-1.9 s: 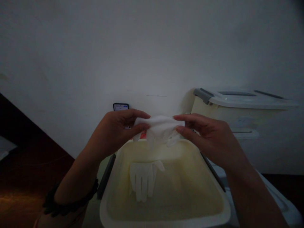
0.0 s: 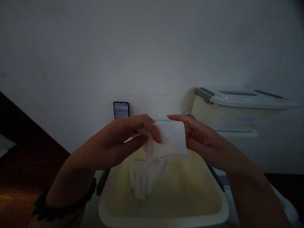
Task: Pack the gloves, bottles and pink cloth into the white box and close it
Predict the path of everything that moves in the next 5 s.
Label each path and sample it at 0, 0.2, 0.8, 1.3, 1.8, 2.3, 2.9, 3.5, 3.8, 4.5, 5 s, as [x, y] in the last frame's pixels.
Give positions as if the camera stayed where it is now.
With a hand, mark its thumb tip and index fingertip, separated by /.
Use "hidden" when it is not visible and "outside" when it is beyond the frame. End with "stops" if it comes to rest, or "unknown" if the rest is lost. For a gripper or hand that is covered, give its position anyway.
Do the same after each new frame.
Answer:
white glove: [167, 143] [166, 146] [167, 144] [164, 142] [164, 138] [164, 153] [164, 155] [168, 162] [168, 162] [172, 174] [169, 166]
left hand: [150, 140]/[157, 146] [148, 143]/[157, 143] [150, 135]/[155, 126] [147, 128]/[147, 126] [143, 128]/[142, 141] [151, 154]/[153, 155] [152, 150]/[154, 148] [153, 148]/[157, 146] [152, 143]/[159, 145] [157, 156]/[167, 158] [163, 153]/[166, 138]
right hand: [179, 140]/[168, 118] [177, 142]/[167, 124] [181, 129]/[179, 129] [181, 135]/[174, 131] [191, 129]/[180, 126] [186, 151]/[179, 149] [178, 146]/[172, 144] [180, 156]/[173, 149] [180, 157]/[177, 158] [162, 161]/[169, 149] [168, 145]/[180, 143]

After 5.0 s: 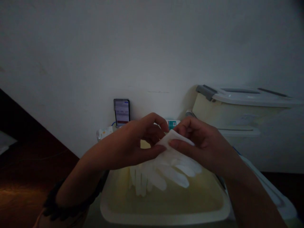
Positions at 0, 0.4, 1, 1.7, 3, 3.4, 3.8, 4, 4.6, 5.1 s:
white glove: [172, 162] [167, 172] [164, 169] [168, 186] [169, 176] stops
clear pump bottle: [105, 133] [105, 133] [105, 133] [105, 133] [105, 133] [105, 133] [105, 133] [105, 133] [113, 132] [117, 135]
open white box: [165, 183] [165, 183] [165, 183] [165, 183] [165, 183] [165, 183] [165, 183] [165, 183] [168, 166] [169, 168]
left hand: [165, 150]/[167, 135] [161, 156]/[164, 153] [146, 162]/[156, 157] [150, 178]/[154, 180] [155, 164]/[160, 157] [140, 128]/[142, 131] [130, 130]/[132, 129] [129, 130]/[131, 127] [120, 136]/[123, 126] [124, 138]/[125, 134]
right hand: [170, 142]/[182, 140] [170, 156]/[168, 149] [176, 159]/[171, 157] [183, 174]/[179, 180] [174, 169]/[172, 171] [169, 146]/[164, 143] [170, 143]/[166, 143] [170, 144]/[166, 143] [168, 147]/[164, 146] [176, 137]/[168, 133]

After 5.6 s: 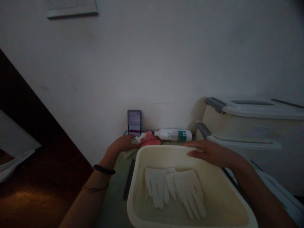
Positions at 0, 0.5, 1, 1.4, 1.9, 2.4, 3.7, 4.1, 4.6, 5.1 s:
clear pump bottle: [133, 142] [134, 139] [133, 142] [131, 142] [132, 140] [137, 120] [180, 146] [178, 150] [180, 150] [169, 161]
left hand: [137, 144]/[136, 141] [142, 134]/[139, 128] [140, 135]/[139, 135] [139, 133]/[136, 135] [138, 135]/[135, 133] [132, 109]/[131, 105] [167, 130]/[170, 125] [168, 134]/[171, 128] [164, 142]/[170, 129] [167, 139]/[168, 136]
right hand: [188, 153]/[180, 147] [187, 153]/[180, 146] [187, 153]/[179, 146] [187, 154]/[179, 147] [187, 154]/[180, 146] [188, 150]/[181, 145] [177, 166]/[174, 142] [176, 173]/[174, 147] [181, 175]/[174, 144] [182, 174]/[172, 153]

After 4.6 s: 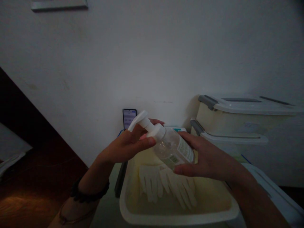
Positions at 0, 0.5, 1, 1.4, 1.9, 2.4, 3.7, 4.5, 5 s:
clear pump bottle: [171, 147] [159, 158] [159, 174] [159, 178] [164, 161] [165, 154] [160, 153] stops
left hand: [156, 140]/[162, 127] [160, 136]/[161, 134] [175, 163]/[172, 155] [177, 172]/[177, 155] [165, 193]/[174, 145] [164, 165]/[166, 138] [157, 175]/[165, 138] stops
right hand: [173, 172]/[168, 141] [174, 170]/[165, 151] [176, 149]/[169, 134] [175, 149]/[164, 143] [186, 135]/[180, 130] [188, 132]/[196, 146] [184, 154]/[177, 141] [193, 157]/[185, 121] [191, 144]/[184, 139]

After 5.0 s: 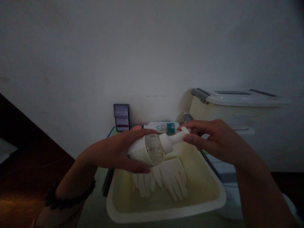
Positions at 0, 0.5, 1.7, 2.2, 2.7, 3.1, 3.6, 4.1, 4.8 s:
clear pump bottle: [152, 149] [150, 156] [152, 161] [152, 162] [151, 162] [146, 161] stops
pink cloth: [137, 127] [137, 127] [137, 127] [137, 127] [137, 127] [137, 127] [137, 127] [137, 125] [138, 105]
left hand: [147, 171]/[157, 134] [144, 177]/[154, 141] [144, 182]/[155, 151] [143, 177]/[155, 153] [143, 168]/[156, 157] [135, 138]/[139, 133] [134, 133]/[135, 137] [133, 138]/[137, 137] [133, 118]/[134, 118]
right hand: [181, 138]/[175, 133] [178, 157]/[175, 147] [172, 157]/[170, 162] unknown

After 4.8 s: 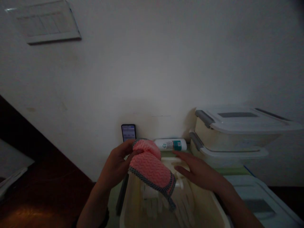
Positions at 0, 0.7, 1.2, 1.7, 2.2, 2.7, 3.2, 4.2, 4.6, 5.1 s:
pink cloth: [151, 168] [167, 163] [174, 161] [177, 146] [172, 161] [184, 160] [175, 153] [173, 164] [174, 173] [172, 170]
left hand: [142, 149]/[143, 147] [156, 153]/[154, 150] [144, 145]/[145, 145] [141, 143]/[140, 135] [139, 141]/[140, 138] [135, 146]/[140, 144] [136, 136]/[136, 133] [169, 176]/[170, 174] [172, 201]/[181, 167] [169, 177]/[175, 149]
right hand: [177, 166]/[172, 153] [190, 156]/[184, 159] [208, 141]/[203, 148] [218, 138]/[210, 136] [207, 153]/[197, 147] unknown

